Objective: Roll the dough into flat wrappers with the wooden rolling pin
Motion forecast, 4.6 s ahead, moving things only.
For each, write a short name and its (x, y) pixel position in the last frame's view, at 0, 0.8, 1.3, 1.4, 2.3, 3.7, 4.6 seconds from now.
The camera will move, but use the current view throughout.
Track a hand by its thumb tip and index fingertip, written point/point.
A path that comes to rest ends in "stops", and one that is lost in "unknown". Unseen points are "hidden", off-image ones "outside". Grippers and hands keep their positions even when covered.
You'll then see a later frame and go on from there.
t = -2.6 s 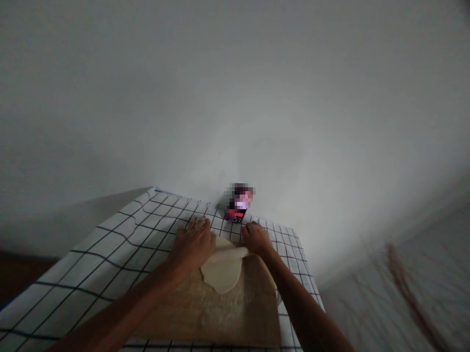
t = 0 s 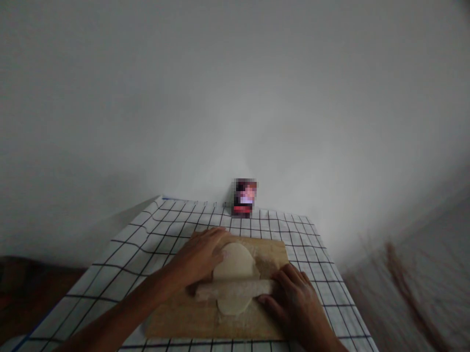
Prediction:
wooden rolling pin: (236, 288) (241, 264) (242, 272) (249, 261) (243, 291) (275, 287) (249, 262)
flat piece of dough: (235, 279) (237, 280) (237, 281) (237, 279) (236, 277) (229, 272) (235, 275)
left hand: (224, 252)/(231, 240) (227, 254)/(234, 237) (231, 260)/(236, 240) (234, 236)/(237, 231) (217, 313)/(231, 280) (213, 262)/(226, 246) (233, 244)/(237, 226)
right hand: (265, 295)/(272, 286) (262, 252)/(258, 243) (267, 280)/(264, 263) (269, 264)/(267, 257) (264, 301)/(271, 295) (293, 310)/(310, 324) (268, 236)/(263, 231)

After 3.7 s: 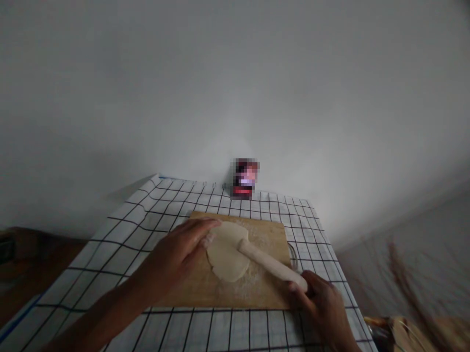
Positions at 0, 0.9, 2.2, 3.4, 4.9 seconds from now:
wooden rolling pin: (272, 265) (247, 242) (240, 250) stops
left hand: (211, 242)/(225, 227) (232, 225)/(236, 208) (227, 240)/(231, 220) (224, 248)/(231, 227) (226, 231)/(233, 217)
right hand: (288, 285)/(302, 297) (267, 219)/(262, 213) (263, 236)/(258, 224) (263, 258)/(261, 247) (266, 233)/(259, 223)

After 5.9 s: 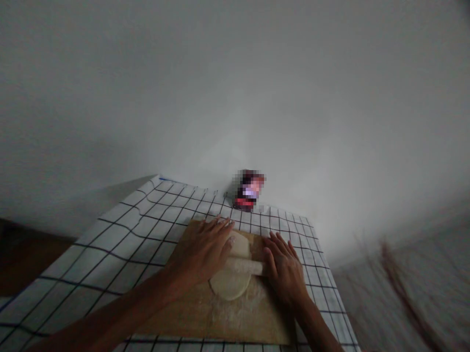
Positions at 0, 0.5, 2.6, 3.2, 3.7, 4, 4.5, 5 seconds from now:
wooden rolling pin: (239, 266) (235, 277) (269, 241) (278, 236) (242, 285) (235, 257) (234, 278) (238, 255)
flat piece of dough: (231, 267) (234, 265) (231, 253) (238, 266) (233, 270) (229, 272) stops
left hand: (230, 241)/(235, 225) (229, 264)/(236, 243) (225, 273)/(240, 271) (242, 279)/(258, 256) (215, 271)/(228, 247) (232, 224)/(228, 231) (215, 267)/(226, 244) unknown
right hand: (269, 251)/(264, 239) (266, 282)/(261, 266) (284, 259)/(280, 253) (290, 254)/(288, 260) (254, 295)/(263, 291) (262, 249)/(266, 262) (254, 297)/(259, 284) (264, 239)/(265, 252)

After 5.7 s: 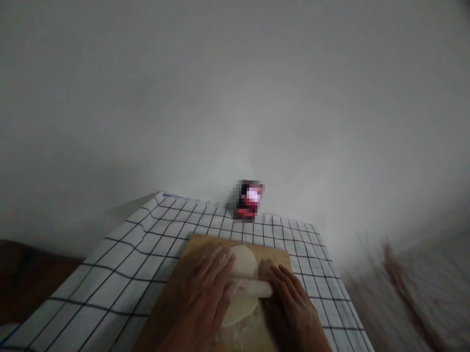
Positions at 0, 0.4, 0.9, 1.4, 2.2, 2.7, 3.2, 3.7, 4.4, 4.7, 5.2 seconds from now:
wooden rolling pin: (244, 286) (246, 252) (244, 254) (274, 248) (320, 234) (264, 260) (248, 268) (245, 271) (238, 302) (245, 265) (247, 261)
flat piece of dough: (237, 285) (233, 286) (233, 286) (232, 285) (223, 236) (236, 270) (237, 270) (239, 272) (233, 272) (239, 271) (238, 271)
left hand: (231, 289)/(238, 259) (236, 230)/(231, 238) (233, 234)/(234, 233) (215, 251)/(221, 246) (227, 241)/(230, 238) (212, 251)/(222, 235) (236, 243)/(239, 233) (232, 249)/(236, 228) (229, 300)/(240, 267) (236, 246)/(237, 240) (233, 241)/(237, 235)
right hand: (272, 298)/(266, 276) (266, 230)/(268, 238) (264, 246)/(262, 237) (291, 270)/(292, 266) (316, 262)/(315, 274) (279, 285)/(292, 294) (269, 252)/(269, 255) (273, 255)/(267, 242) (270, 304)/(264, 280) (270, 242)/(268, 250) (270, 243)/(266, 239)

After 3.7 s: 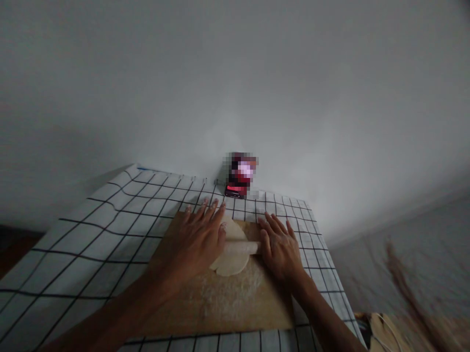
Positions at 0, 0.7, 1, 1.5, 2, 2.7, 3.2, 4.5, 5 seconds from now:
wooden rolling pin: (235, 247) (228, 277) (236, 242) (237, 238) (230, 284) (309, 273) (258, 285) (236, 253) (232, 277)
flat piece of dough: (229, 248) (223, 249) (229, 247) (228, 247) (223, 249) (224, 246) (227, 257) (229, 259) (232, 262)
left hand: (221, 227)/(225, 205) (218, 277)/(230, 245) (225, 224)/(227, 217) (223, 219)/(227, 212) (209, 306)/(222, 270) (227, 277)/(234, 278) (229, 264)/(240, 247) (225, 239)/(232, 220) (217, 284)/(228, 254)
right hand: (265, 232)/(259, 219) (261, 277)/(255, 256) (262, 219)/(260, 226) (262, 220)/(258, 216) (256, 297)/(253, 283) (325, 311)/(317, 298) (285, 305)/(287, 296) (264, 249)/(257, 231) (265, 282)/(260, 255)

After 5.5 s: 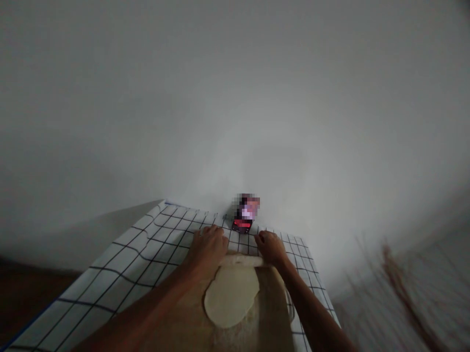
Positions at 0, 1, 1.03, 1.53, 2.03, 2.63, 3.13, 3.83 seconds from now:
wooden rolling pin: (239, 260) (231, 308) (231, 302) (239, 265) (232, 308) (238, 273) (237, 304) (241, 267)
left hand: (223, 239)/(225, 238) (212, 303)/(224, 273) (215, 293)/(225, 268) (226, 242)/(223, 247) (214, 315)/(227, 284) unknown
right hand: (254, 242)/(257, 234) (253, 315)/(254, 288) (256, 305)/(255, 282) (256, 245)/(256, 253) (255, 313)/(254, 303) (258, 271)/(263, 282) (251, 315)/(259, 302) (268, 258)/(261, 261)

